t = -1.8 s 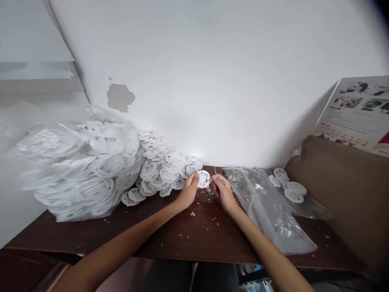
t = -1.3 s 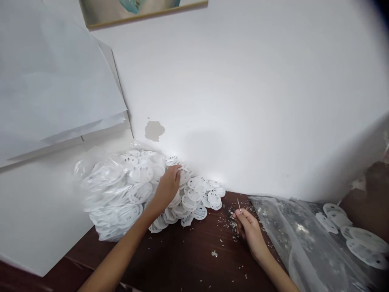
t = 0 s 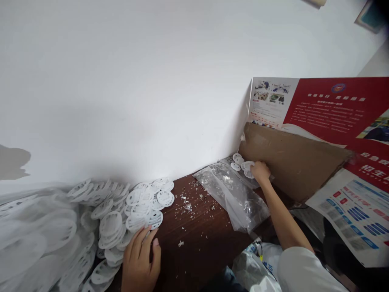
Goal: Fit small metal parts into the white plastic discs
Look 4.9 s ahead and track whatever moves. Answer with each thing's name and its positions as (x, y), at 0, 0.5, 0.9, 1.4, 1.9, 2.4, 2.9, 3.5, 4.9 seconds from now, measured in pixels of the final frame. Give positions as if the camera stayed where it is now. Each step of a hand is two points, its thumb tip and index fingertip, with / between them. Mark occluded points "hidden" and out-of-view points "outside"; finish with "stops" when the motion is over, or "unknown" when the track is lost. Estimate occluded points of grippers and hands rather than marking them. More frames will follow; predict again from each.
white plastic disc: (249, 166) (214, 180) (171, 219) (180, 206) (180, 208) (181, 211) (181, 211) (183, 211) (174, 216)
small blue-handled screwdriver: hidden hidden (195, 216) (204, 195) (204, 189) (192, 191) (186, 198) (185, 199) (184, 204)
left hand: (156, 241)/(159, 229) (177, 236)/(165, 218) (170, 220)/(171, 211) (180, 205)/(177, 196) (180, 208)/(178, 198) (180, 209)/(179, 199) (184, 213)/(182, 200) (184, 213)/(181, 199) (177, 210)/(176, 212)
right hand: (251, 166)/(255, 167) (219, 182)/(222, 185) (186, 221)/(187, 218) (203, 195)/(201, 197) (204, 191)/(202, 190) (189, 193)/(188, 192) (183, 204)/(180, 202) (183, 206)/(180, 200) (179, 208)/(181, 210)

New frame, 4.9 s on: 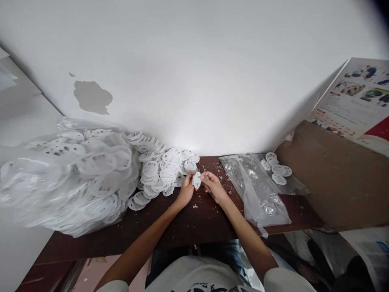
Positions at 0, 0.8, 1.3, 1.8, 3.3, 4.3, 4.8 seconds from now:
white plastic disc: (197, 180) (196, 183) (195, 180) (183, 176) (193, 178) (209, 184) (208, 182)
small blue-handled screwdriver: (206, 174) (207, 174) (207, 174) (200, 182) (201, 181) (233, 188) (224, 187)
left hand: (200, 177)/(197, 178) (197, 176)/(198, 178) (189, 173)/(200, 172) (174, 169)/(189, 171) (191, 171)/(198, 172) (215, 187)/(214, 180) (211, 184)/(208, 178)
right hand: (202, 176)/(202, 178) (202, 178)/(202, 179) (201, 176)/(201, 174) (201, 183)/(197, 179) (202, 183)/(198, 181) (228, 181)/(228, 192) (229, 180)/(225, 186)

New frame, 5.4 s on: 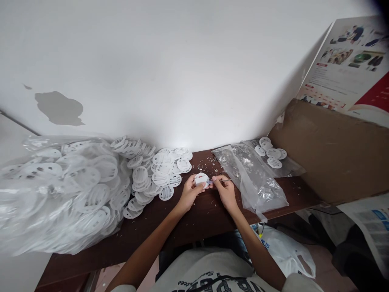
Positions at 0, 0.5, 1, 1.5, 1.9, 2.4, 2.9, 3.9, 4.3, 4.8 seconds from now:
white plastic disc: (201, 180) (201, 180) (201, 180) (199, 179) (198, 179) (194, 176) (183, 175) (186, 176) stops
small blue-handled screwdriver: (217, 182) (216, 182) (216, 183) (212, 185) (226, 178) (264, 167) (214, 154) (211, 193) (216, 193) (216, 193)
clear plastic bag of metal parts: (252, 178) (252, 178) (252, 178) (252, 178) (252, 178) (252, 178) (252, 178) (252, 178) (252, 178) (248, 170)
left hand: (206, 183)/(203, 177) (205, 183)/(201, 177) (206, 183)/(202, 177) (204, 183)/(200, 178) (202, 181)/(198, 175) (200, 180)/(194, 172) (188, 175)/(184, 171) (180, 173)/(192, 171) stops
right hand: (213, 178)/(212, 181) (214, 178)/(213, 183) (214, 178)/(212, 182) (207, 183)/(205, 185) (223, 173)/(218, 180) (257, 165)/(252, 165) (216, 157)/(213, 156) (215, 196)/(207, 188) (243, 196)/(239, 194) (260, 202)/(256, 196)

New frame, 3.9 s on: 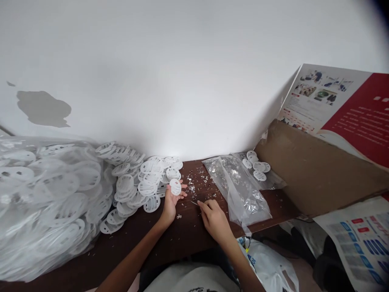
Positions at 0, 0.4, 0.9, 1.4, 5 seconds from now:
right hand: (204, 209)/(196, 201) (231, 209)/(227, 207) (247, 216)/(243, 209) (249, 206)/(253, 207) unknown

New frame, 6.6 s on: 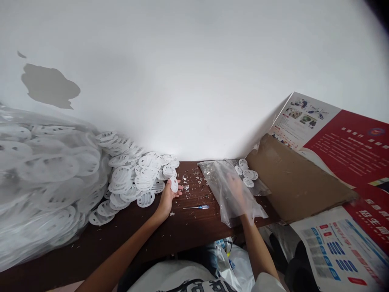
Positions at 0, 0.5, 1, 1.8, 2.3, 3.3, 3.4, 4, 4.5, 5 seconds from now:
white plastic disc: (174, 185) (174, 185) (174, 185) (180, 190) (180, 183) (185, 177) (185, 177) (187, 178) (188, 179) (185, 178)
handful of small metal parts: hidden hidden (244, 216) (196, 180) (201, 177) (200, 183) stops
left hand: (170, 180)/(180, 181) (170, 179)/(180, 181) (170, 179)/(180, 182) (178, 184)/(185, 185) (178, 178)/(185, 181) (181, 171)/(191, 174) (182, 171)/(191, 174) (185, 173)/(193, 176) (186, 173)/(194, 177) (182, 172)/(192, 176)

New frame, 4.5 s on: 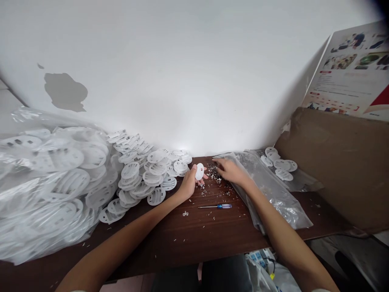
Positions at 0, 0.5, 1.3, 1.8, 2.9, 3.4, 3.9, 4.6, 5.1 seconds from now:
white plastic disc: (199, 172) (195, 171) (197, 174) (198, 176) (198, 178) (198, 179) (199, 179) (199, 179) (204, 165)
small metal part: hidden (210, 166) (207, 165) (201, 169) (199, 173) (200, 173) (201, 175) (201, 177) (206, 164)
left hand: (195, 164)/(207, 169) (190, 163)/(204, 168) (191, 164)/(207, 174) (192, 165)/(204, 181) (192, 166)/(204, 186) (193, 166)/(203, 188) (193, 167)/(204, 189) (192, 167)/(207, 185) (200, 159)/(204, 163)
right hand: (217, 168)/(212, 162) (211, 166)/(210, 164) (209, 163)/(207, 162) (203, 171)/(201, 168) (203, 173)/(202, 174) (203, 172)/(202, 174) (200, 174)/(202, 169) (203, 171)/(199, 172) (208, 164)/(206, 162)

